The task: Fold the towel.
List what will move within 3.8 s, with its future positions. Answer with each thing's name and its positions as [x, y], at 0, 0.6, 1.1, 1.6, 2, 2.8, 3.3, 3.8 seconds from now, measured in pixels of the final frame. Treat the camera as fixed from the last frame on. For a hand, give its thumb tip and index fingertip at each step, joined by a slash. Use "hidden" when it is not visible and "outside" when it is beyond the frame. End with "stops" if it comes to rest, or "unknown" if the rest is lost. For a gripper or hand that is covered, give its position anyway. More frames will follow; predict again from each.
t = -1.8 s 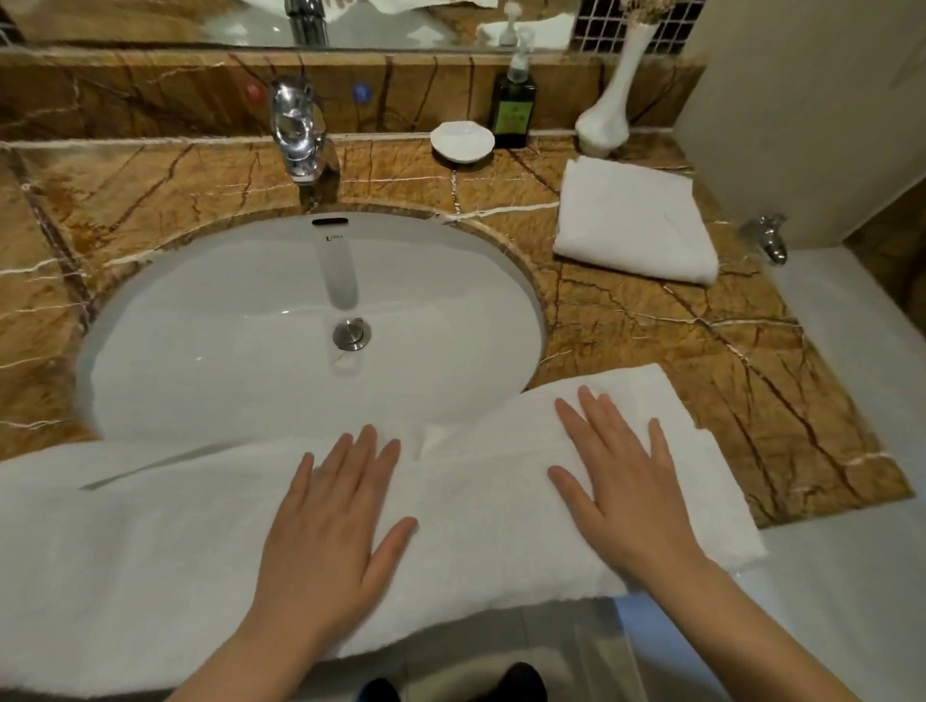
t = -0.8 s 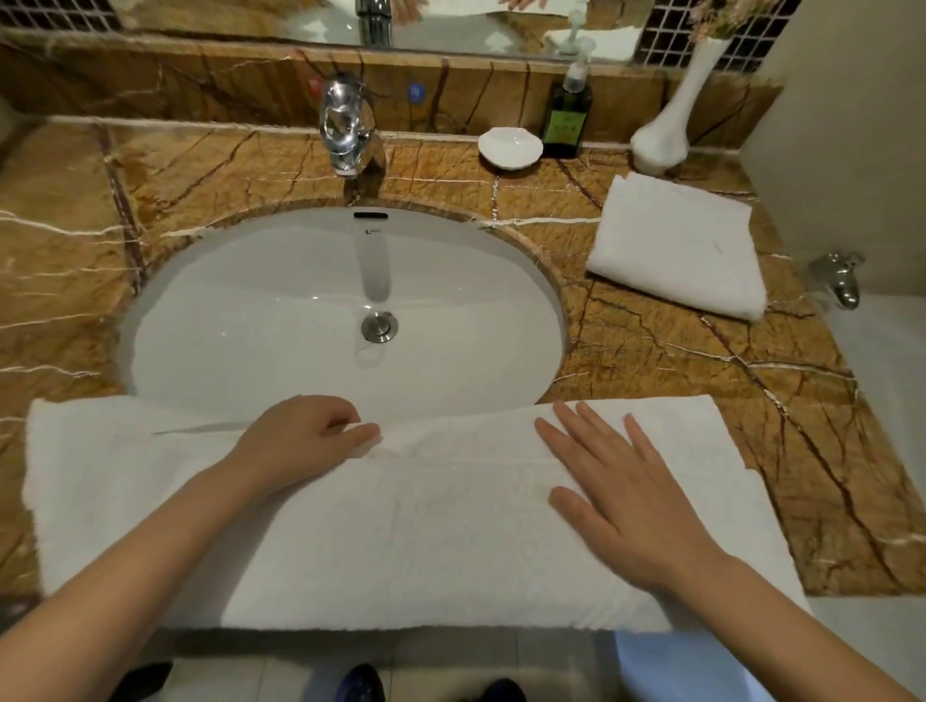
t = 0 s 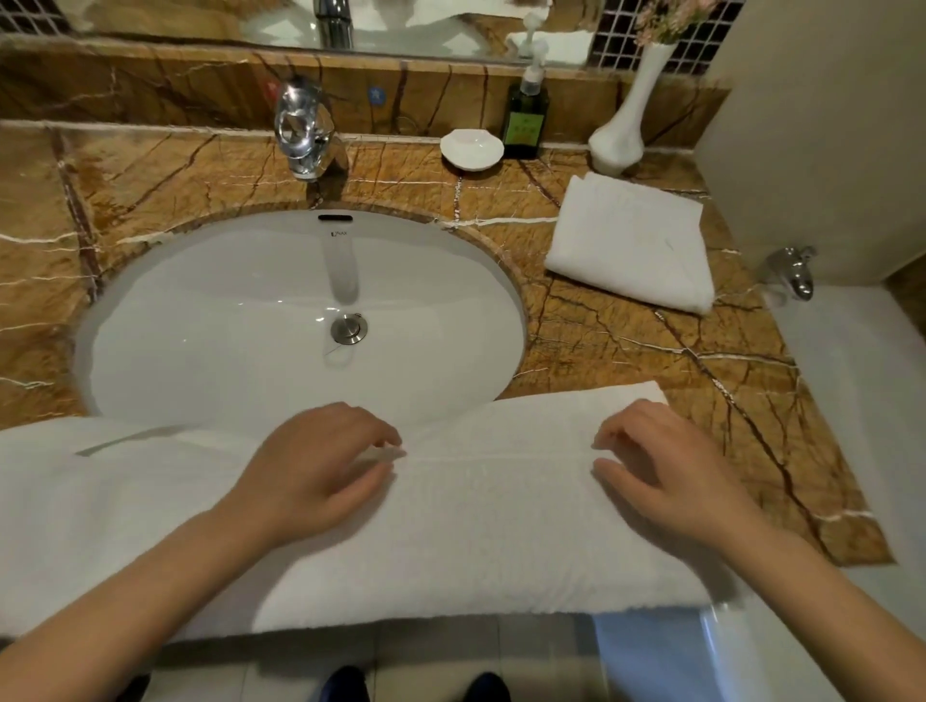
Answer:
white hand towel with embossed pattern: [369, 528] [379, 531] [393, 526] [397, 527] [394, 519] [410, 510] [452, 512] [488, 524]
left hand: [387, 465]/[392, 449] [528, 479]/[524, 470] [530, 480]/[523, 461] [508, 419]/[499, 426] [484, 407]/[473, 395] [602, 475]/[598, 420] [473, 455]/[468, 428] [526, 501]/[501, 460]
right hand: [593, 461]/[596, 444] [639, 521]/[661, 477] [687, 477]/[689, 460] [651, 401]/[655, 396] [649, 397]/[663, 393] [626, 469]/[628, 406] [700, 481]/[689, 420] [627, 483]/[621, 408]

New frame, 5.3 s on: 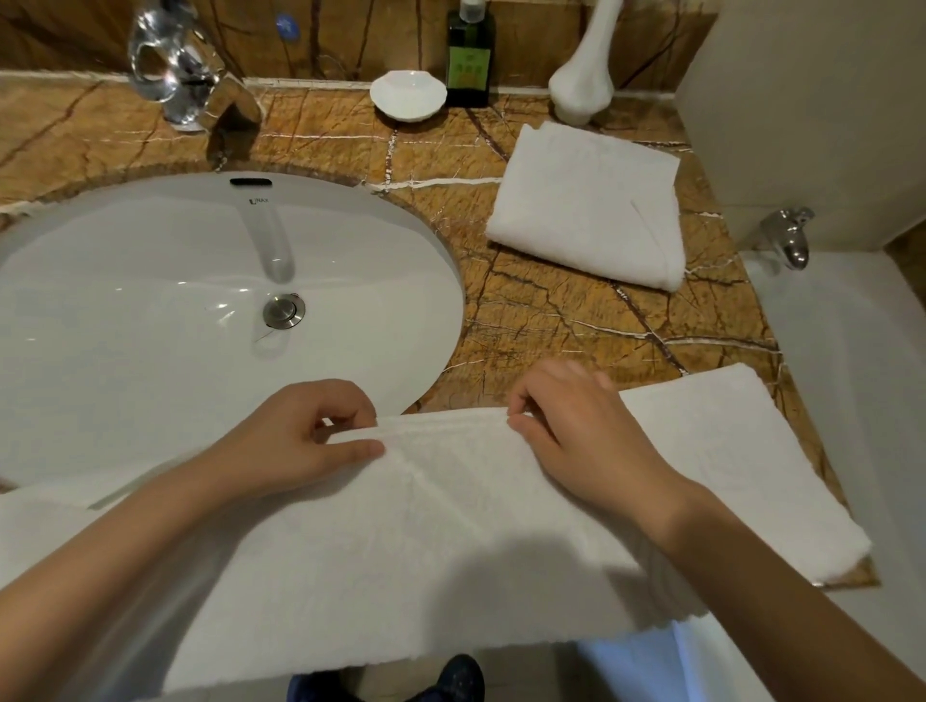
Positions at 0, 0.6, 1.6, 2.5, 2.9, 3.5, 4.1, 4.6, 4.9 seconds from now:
white hand towel with embossed pattern: [405, 543] [401, 529] [386, 524] [386, 525] [369, 522] [263, 550] [156, 580] [131, 606] [119, 612]
left hand: [386, 443]/[366, 448] [376, 397]/[324, 426] [322, 437]/[232, 432] [171, 495]/[130, 488] [121, 485]/[86, 470] outside outside outside outside
right hand: [512, 410]/[512, 416] [520, 385]/[517, 399] [460, 465]/[485, 387] [218, 560]/[236, 471] [209, 572]/[230, 478] [75, 507]/[118, 446] outside outside outside

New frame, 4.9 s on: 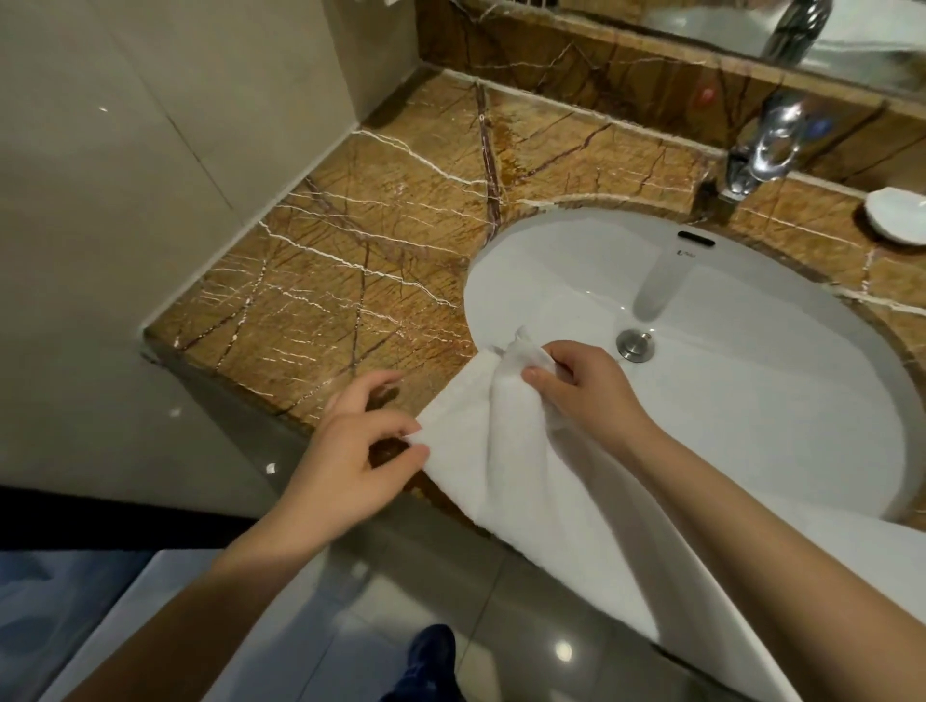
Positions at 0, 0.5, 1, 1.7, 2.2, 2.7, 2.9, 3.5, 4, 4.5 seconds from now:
white hand towel with embossed pattern: [731, 601] [694, 585] [654, 550] [599, 519] [593, 506] [598, 501] [611, 506] [615, 533] [612, 532] [615, 516]
left hand: [434, 451]/[430, 449] [433, 408]/[427, 400] [375, 424]/[374, 415] [382, 418]/[356, 431] [358, 410]/[324, 431] [430, 371]/[447, 356] [459, 382]/[472, 332] [445, 382]/[450, 338] [569, 424]/[578, 409] [580, 381]/[557, 389]
right hand: [526, 369]/[560, 386] [486, 346]/[511, 362] [461, 339]/[470, 312] [454, 310]/[461, 316] [437, 312]/[466, 323] [496, 324]/[488, 297] [607, 469]/[629, 436] [635, 479]/[627, 455] [632, 455]/[644, 452] [662, 430]/[676, 445]

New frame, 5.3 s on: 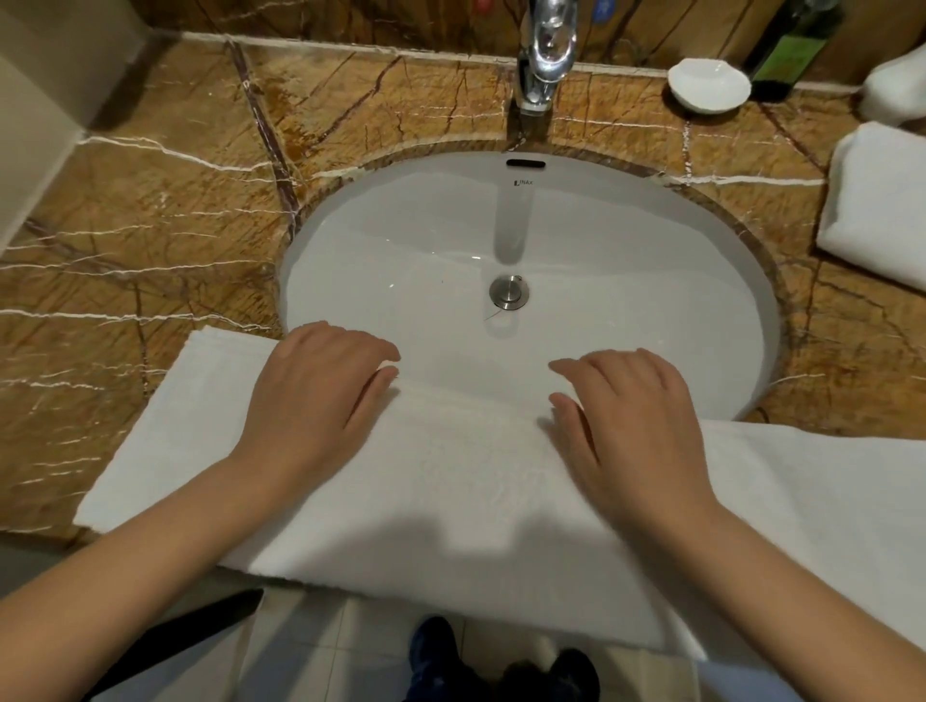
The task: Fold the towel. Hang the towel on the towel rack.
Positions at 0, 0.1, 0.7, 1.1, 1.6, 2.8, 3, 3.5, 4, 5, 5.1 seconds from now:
white hand towel with embossed pattern: [492, 507] [493, 508] [524, 517] [542, 512] [529, 518] [491, 509] [493, 512] [528, 510] [607, 569] hidden hidden
left hand: [387, 364]/[388, 365] [369, 394]/[382, 366] [333, 433]/[331, 372] [326, 437]/[309, 371] [439, 452]/[436, 385] [426, 576]/[360, 600] [435, 574]/[444, 599] [480, 608]/[454, 602] unknown
right hand: [564, 397]/[566, 381] [547, 465]/[544, 416] [663, 516]/[660, 440] [808, 498]/[837, 426] [617, 504]/[632, 418] [466, 433]/[494, 419] [488, 437]/[510, 406] [480, 396]/[517, 338] unknown

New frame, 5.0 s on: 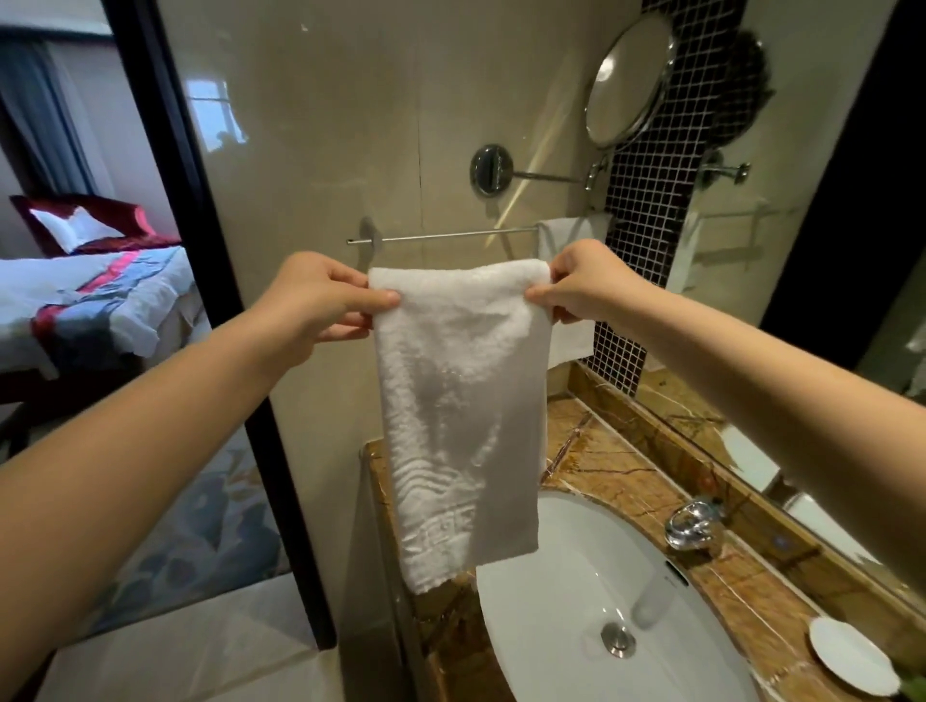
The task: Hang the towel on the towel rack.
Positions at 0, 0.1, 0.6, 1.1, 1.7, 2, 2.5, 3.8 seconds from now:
white hand towel with embossed pattern: [463, 412] [460, 400] [414, 352] [402, 317] [441, 277] [444, 235] [429, 186] [432, 187]
left hand: [400, 298]/[382, 295] [393, 280]/[377, 270] [363, 213]/[352, 219] [360, 244]/[362, 232] [391, 205]/[393, 191] [396, 148]/[390, 140] [386, 82]/[379, 71] [390, 96]/[378, 94]
right hand: [523, 292]/[542, 300] [521, 272]/[544, 284] [482, 271]/[485, 256] [458, 231]/[468, 229] [481, 175]/[492, 179] [483, 135]/[489, 139] [470, 83]/[477, 83] [468, 96]/[477, 95]

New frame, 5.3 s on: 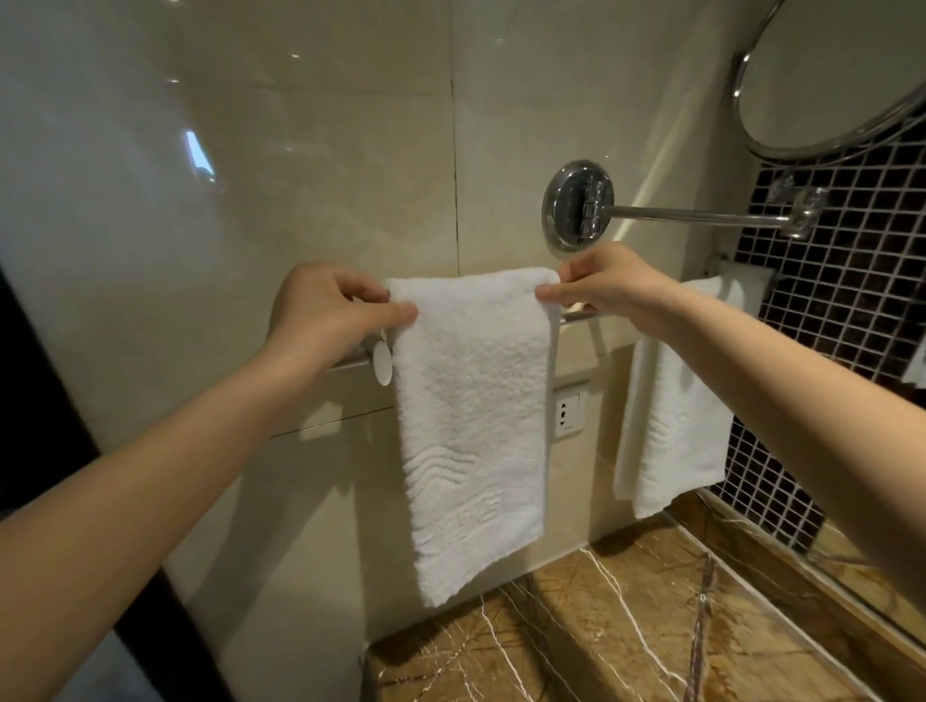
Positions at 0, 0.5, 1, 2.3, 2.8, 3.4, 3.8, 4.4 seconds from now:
white hand towel with embossed pattern: [475, 427] [477, 442] [466, 452] [473, 439] [477, 444] [479, 451] [474, 443] [469, 442]
left hand: [418, 306]/[390, 302] [412, 334]/[382, 327] [436, 350]/[437, 322] [438, 492]/[426, 508] [466, 588]/[464, 582] [462, 597]/[457, 609] [463, 606]/[455, 588] [455, 608]/[450, 591]
right hand: [534, 294]/[550, 297] [531, 312]/[545, 312] [495, 347]/[488, 311] [516, 460]/[512, 439] [538, 560]/[528, 534] [554, 577]/[562, 573] [545, 572]/[558, 554] [532, 571]/[532, 558]

